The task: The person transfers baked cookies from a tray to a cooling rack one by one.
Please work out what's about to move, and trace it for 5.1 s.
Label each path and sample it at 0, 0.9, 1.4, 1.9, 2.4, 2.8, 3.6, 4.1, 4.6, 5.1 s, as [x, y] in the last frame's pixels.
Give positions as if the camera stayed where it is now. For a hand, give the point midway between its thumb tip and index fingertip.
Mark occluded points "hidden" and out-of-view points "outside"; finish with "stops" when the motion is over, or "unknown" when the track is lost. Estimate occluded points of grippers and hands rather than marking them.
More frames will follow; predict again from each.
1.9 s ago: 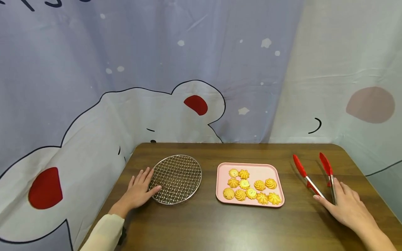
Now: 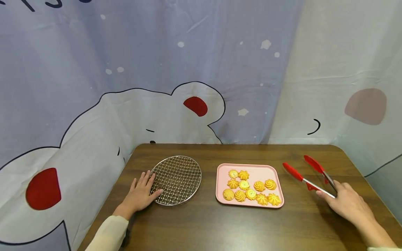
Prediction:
red-tipped metal tongs: [313, 185] [311, 196] [308, 199] [305, 196] [302, 190] [300, 188] [292, 184] [274, 179] [256, 174] [235, 169]
swirled yellow cookie: [270, 185] [270, 185] [270, 185] [270, 185] [270, 185] [270, 184] [261, 178] [244, 174] [228, 171] [210, 167]
right hand: [321, 184] [316, 192] [309, 196] [306, 192] [301, 187] [301, 186] [294, 182] [276, 177] [257, 171] [238, 165]

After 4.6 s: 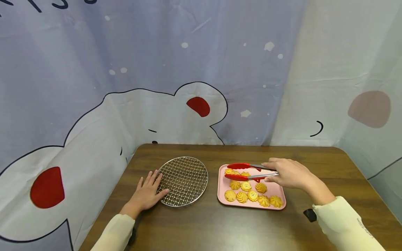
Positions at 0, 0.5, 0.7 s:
red-tipped metal tongs: [258, 177] [238, 171] [230, 170]
swirled yellow cookie: [230, 172] [212, 168] [205, 167]
right hand: [260, 173] [240, 167] [232, 165]

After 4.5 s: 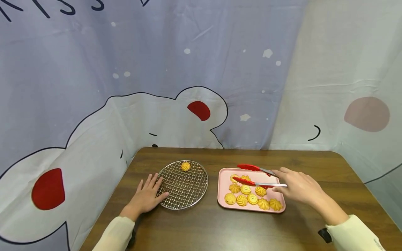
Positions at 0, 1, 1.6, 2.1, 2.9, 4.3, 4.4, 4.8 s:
red-tipped metal tongs: [267, 184] [291, 201] [292, 201] [291, 200] [291, 199] [267, 185] [264, 184] [256, 181]
swirled yellow cookie: [260, 191] [260, 191] [260, 191] [260, 191] [261, 189] [238, 178] [236, 178] [229, 176]
right hand: [268, 180] [292, 198] [293, 198] [293, 196] [292, 196] [268, 181] [265, 180] [257, 178]

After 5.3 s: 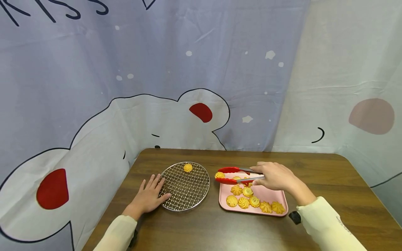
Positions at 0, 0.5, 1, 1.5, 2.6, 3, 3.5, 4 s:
red-tipped metal tongs: [246, 180] [236, 177] [227, 176] [221, 174] [222, 175] [236, 178] [253, 183] [268, 187]
swirled yellow cookie: [220, 176] [210, 174] [204, 173] [199, 171] stops
right hand: [248, 176] [238, 173] [228, 171] [221, 170] [225, 169] [237, 173] [255, 179] [267, 182]

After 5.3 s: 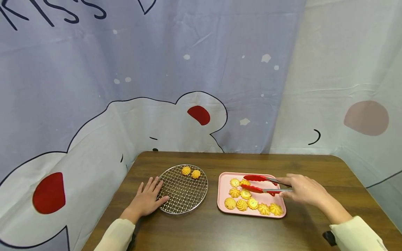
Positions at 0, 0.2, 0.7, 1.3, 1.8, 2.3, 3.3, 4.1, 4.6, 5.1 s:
red-tipped metal tongs: [273, 190] [273, 189] [271, 188] [272, 188] [274, 187] [268, 185] [245, 182] [224, 180] [212, 179] [202, 177]
star-shaped yellow cookie: [245, 183] [245, 183] [245, 183] [246, 182] [248, 180] [240, 178] [219, 177] [199, 176] [189, 175] [180, 173]
right hand: [273, 187] [273, 187] [272, 185] [273, 185] [275, 184] [268, 181] [246, 177] [225, 175] [213, 174] [203, 173]

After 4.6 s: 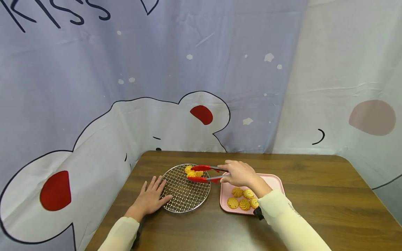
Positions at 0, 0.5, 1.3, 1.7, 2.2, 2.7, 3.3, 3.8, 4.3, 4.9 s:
red-tipped metal tongs: [215, 178] [204, 176] [196, 175] [196, 175] [200, 175] [209, 175] [220, 176] [231, 179] [245, 181] [257, 186]
star-shaped yellow cookie: [192, 174] [183, 172] [177, 170] stops
right hand: [216, 173] [206, 172] [197, 170] [197, 171] [202, 170] [212, 169] [223, 171] [234, 174] [246, 177] [257, 182]

